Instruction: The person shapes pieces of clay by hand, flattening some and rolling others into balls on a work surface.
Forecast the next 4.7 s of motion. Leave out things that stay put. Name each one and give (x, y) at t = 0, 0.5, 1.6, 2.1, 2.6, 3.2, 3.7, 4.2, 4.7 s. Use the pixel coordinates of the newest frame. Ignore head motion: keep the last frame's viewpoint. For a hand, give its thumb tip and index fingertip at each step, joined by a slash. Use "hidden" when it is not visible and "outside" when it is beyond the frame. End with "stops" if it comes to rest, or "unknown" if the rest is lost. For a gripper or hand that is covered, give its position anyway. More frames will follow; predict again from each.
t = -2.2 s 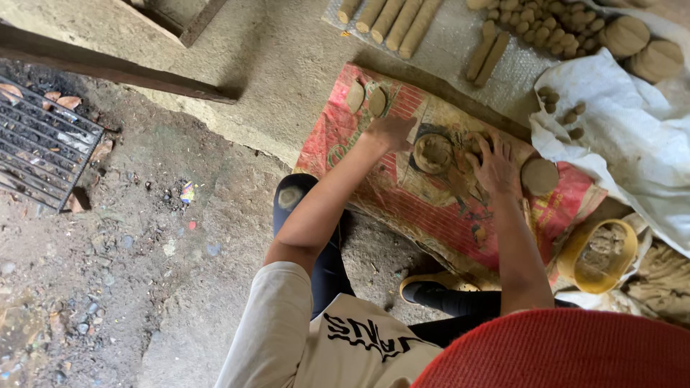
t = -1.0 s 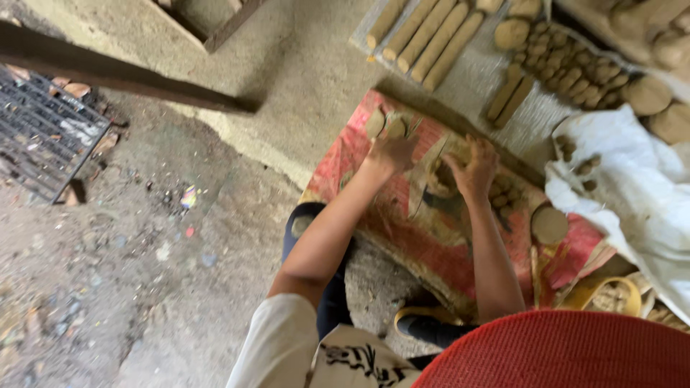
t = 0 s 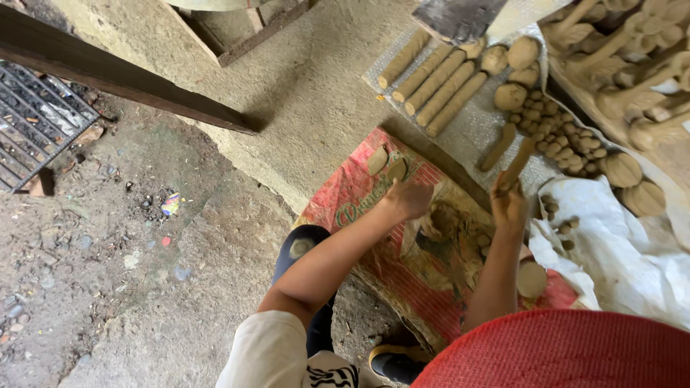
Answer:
short clay roll: (516, 165) hidden outside outside outside outside outside outside outside
left hand: (428, 211)/(429, 190) (497, 286)/(488, 271) outside/(427, 375) outside outside outside outside outside outside
right hand: (515, 181)/(517, 168) (471, 304)/(472, 278) outside outside outside outside outside outside outside

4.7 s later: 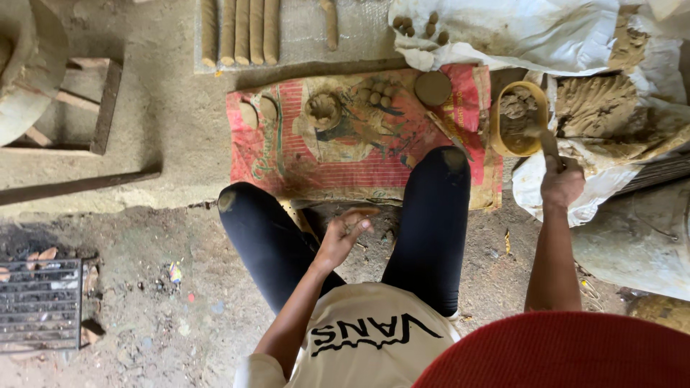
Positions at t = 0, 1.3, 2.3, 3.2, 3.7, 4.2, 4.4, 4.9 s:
short clay roll: (549, 147) (391, 140) (374, 173) (375, 165) (375, 157) (381, 162) (382, 163) (384, 155)
left hand: (372, 221)/(376, 225) (358, 186)/(354, 166) (374, 183)/(384, 157) (373, 174)/(384, 152) (379, 166)/(383, 137) (379, 173)/(387, 146) (382, 175)/(387, 146) (386, 169)/(382, 141)
right hand: (549, 153)/(561, 157) (406, 146)/(407, 141) (380, 185)/(369, 169) (386, 169)/(374, 162) (380, 164)/(387, 157) (390, 165)/(394, 160) (394, 166)/(397, 162) (397, 157)/(401, 153)

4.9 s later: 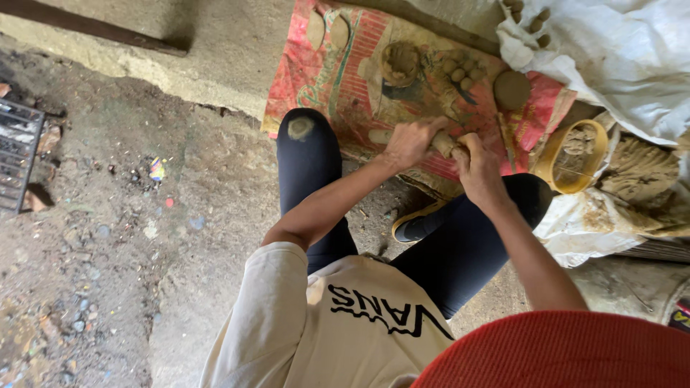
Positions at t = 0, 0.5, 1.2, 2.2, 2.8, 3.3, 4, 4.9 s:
short clay roll: (441, 141) (445, 146) (443, 140) (438, 156) (439, 157) (447, 172) (449, 166) (436, 139)
left hand: (433, 156)/(445, 126) (439, 147)/(447, 127) (431, 147)/(448, 129) (433, 170)/(448, 140) (433, 169)/(449, 141) (449, 189)/(458, 178) (452, 178)/(463, 153) (452, 159)/(463, 141)
right hand: (456, 150)/(461, 147) (451, 158)/(442, 159) (454, 156)/(445, 159) (455, 170)/(455, 162) (459, 167)/(456, 161) (459, 175)/(449, 167) (458, 173)/(461, 156) (472, 142)/(472, 123)

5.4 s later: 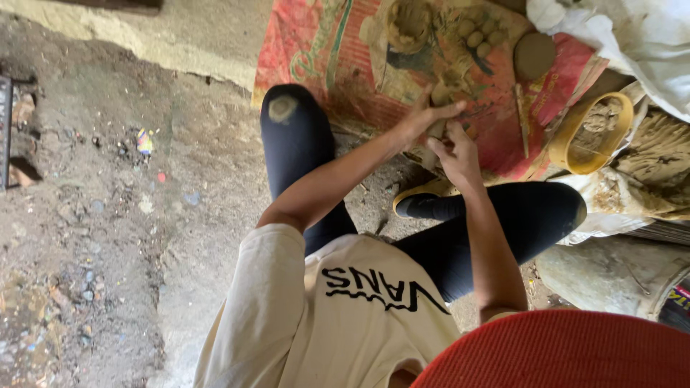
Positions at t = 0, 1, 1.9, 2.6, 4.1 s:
short clay roll: (437, 127) (541, 124) (530, 127) stops
small round piece of clay: hidden hidden (482, 68) hidden (459, 111)
left hand: (458, 102)/(454, 91) (445, 102)/(430, 87) (415, 80)/(413, 74) (439, 113)/(456, 116) (409, 144)/(413, 103)
right hand: (431, 139)/(444, 120) (528, 132)/(556, 123) (470, 68)/(486, 64) (401, 105)/(433, 55) (448, 115)/(457, 108)

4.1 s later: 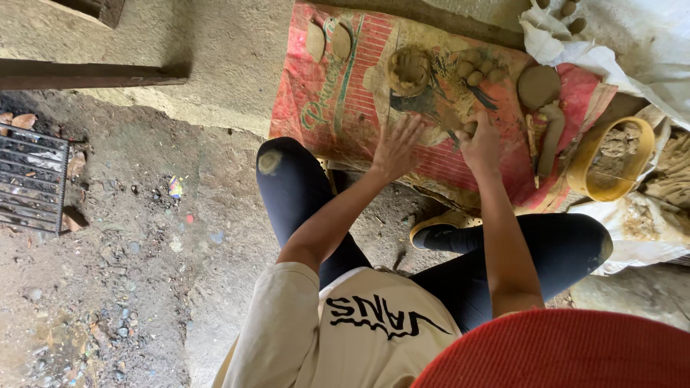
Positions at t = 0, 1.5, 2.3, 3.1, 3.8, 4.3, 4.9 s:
small round piece of clay: (468, 129) hidden hidden (445, 122) stops
left hand: (422, 165)/(423, 125) (416, 155)/(421, 127) (410, 165)/(420, 135) stops
right hand: (460, 134)/(469, 126) (427, 91)/(449, 60) (426, 100)/(441, 73) (491, 80)/(479, 45) (451, 67)/(479, 46) (468, 86)/(448, 64) (481, 88)/(472, 54)

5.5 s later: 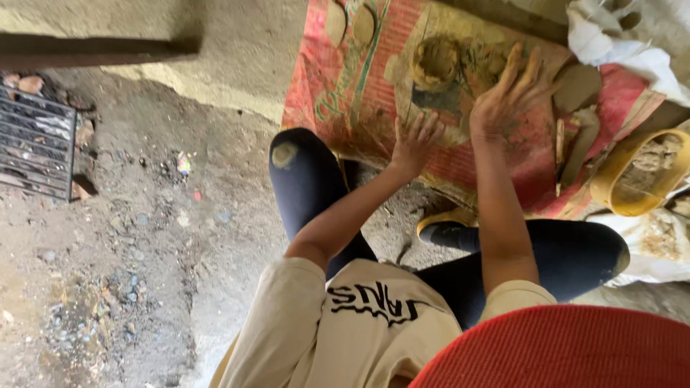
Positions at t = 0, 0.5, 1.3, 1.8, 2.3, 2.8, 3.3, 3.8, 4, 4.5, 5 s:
small round piece of clay: hidden hidden (465, 127) (485, 143) (478, 123) (490, 144) (480, 138) stops
left hand: (425, 157)/(442, 125) (442, 159)/(445, 131) (431, 163)/(450, 122) (429, 164)/(458, 124) (486, 150)/(521, 76) (485, 168)/(538, 121) (491, 154)/(523, 101) (489, 160)/(515, 113) (485, 155)/(513, 116) (491, 154)/(510, 121) (487, 151)/(502, 119)
right hand: (515, 85)/(517, 52) (476, 108)/(475, 85) (457, 127)/(466, 107) (478, 141)/(483, 130) (489, 113)/(492, 85) (480, 137)/(482, 123) (473, 134)/(469, 121) (475, 133)/(496, 103) (468, 133)/(496, 95) (479, 132)/(512, 82) (480, 134)/(508, 86)

